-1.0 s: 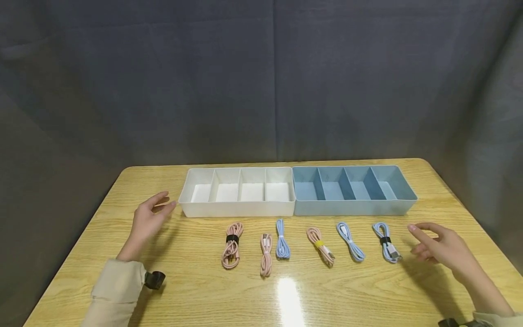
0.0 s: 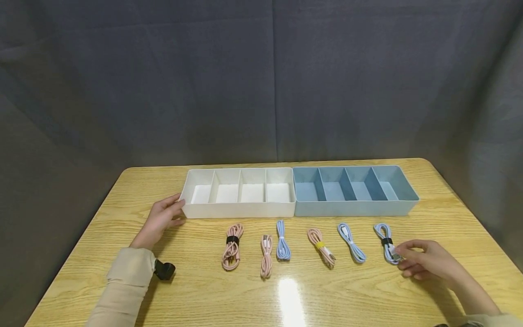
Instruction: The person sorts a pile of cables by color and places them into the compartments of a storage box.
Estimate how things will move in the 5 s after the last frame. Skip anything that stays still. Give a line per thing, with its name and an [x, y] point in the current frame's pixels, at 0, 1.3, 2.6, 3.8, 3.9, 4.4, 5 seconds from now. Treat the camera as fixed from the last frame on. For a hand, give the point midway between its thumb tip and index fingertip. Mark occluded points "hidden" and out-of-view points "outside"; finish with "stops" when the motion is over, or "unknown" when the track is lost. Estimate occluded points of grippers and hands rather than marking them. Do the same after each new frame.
blue cable with black strap: [387, 243] [389, 240] [382, 214] [356, 190] [352, 189] [340, 186] [325, 183]
right hand: [388, 246] [390, 242] [385, 220] [358, 196] [354, 195] [344, 191] [329, 187]

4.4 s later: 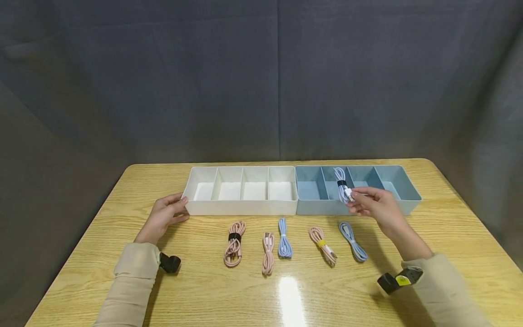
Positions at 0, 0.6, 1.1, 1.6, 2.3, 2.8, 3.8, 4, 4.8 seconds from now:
blue cable with black strap: [342, 185] [327, 182] [319, 180] [308, 191] stops
right hand: [346, 190] [331, 186] [325, 186] [327, 190] [333, 199] [338, 205] [351, 218] [354, 219] [351, 230]

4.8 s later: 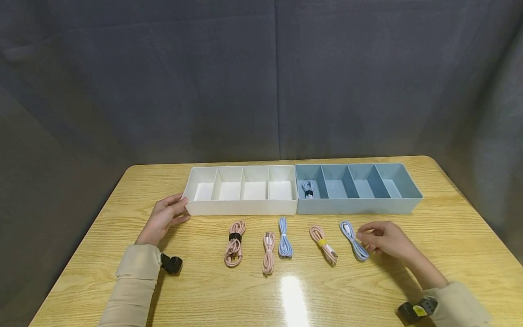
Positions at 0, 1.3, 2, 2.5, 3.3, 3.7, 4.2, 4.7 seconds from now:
light blue coiled cable: [354, 241] [353, 242] [355, 241] [356, 234] [353, 214] [351, 207] [348, 194] [347, 184]
right hand: [352, 229] [348, 236] [351, 236] [352, 229] [350, 212] [347, 203] [345, 192] [343, 183]

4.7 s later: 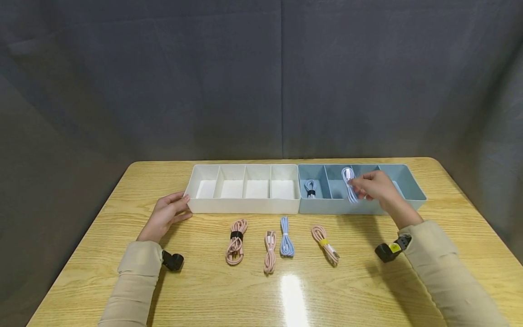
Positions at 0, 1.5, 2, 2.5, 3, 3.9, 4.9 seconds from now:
right hand: [346, 184] [343, 179] [340, 182] [334, 191] [325, 198] [307, 209] [291, 217]

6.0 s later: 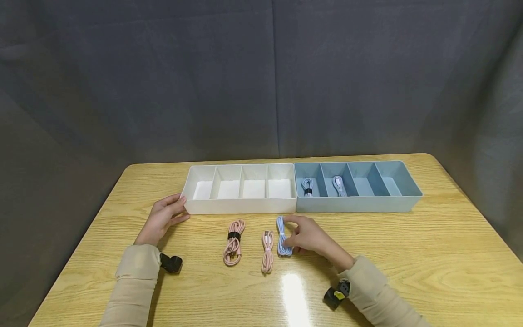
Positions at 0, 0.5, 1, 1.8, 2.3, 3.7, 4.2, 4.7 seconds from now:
light blue coiled cable: [283, 236] [282, 237] [283, 237] [288, 232] [292, 228] [316, 215] [332, 211] [345, 208]
right hand: [282, 227] [284, 230] [285, 233] [289, 228] [295, 224] [319, 211] [332, 208] [343, 206]

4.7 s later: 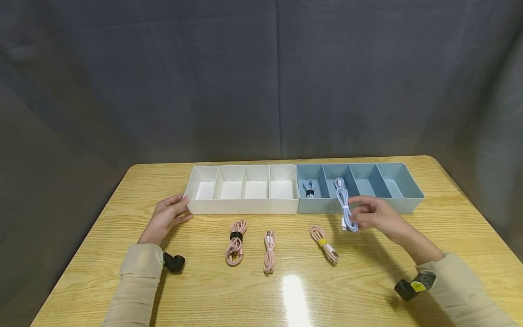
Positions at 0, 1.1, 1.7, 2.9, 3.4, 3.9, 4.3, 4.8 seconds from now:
light blue coiled cable: [346, 209] [367, 195] [372, 184] [374, 179] [364, 187] stops
right hand: [345, 207] [363, 194] [370, 184] [373, 178] [371, 178] [371, 180] [367, 184] [359, 187]

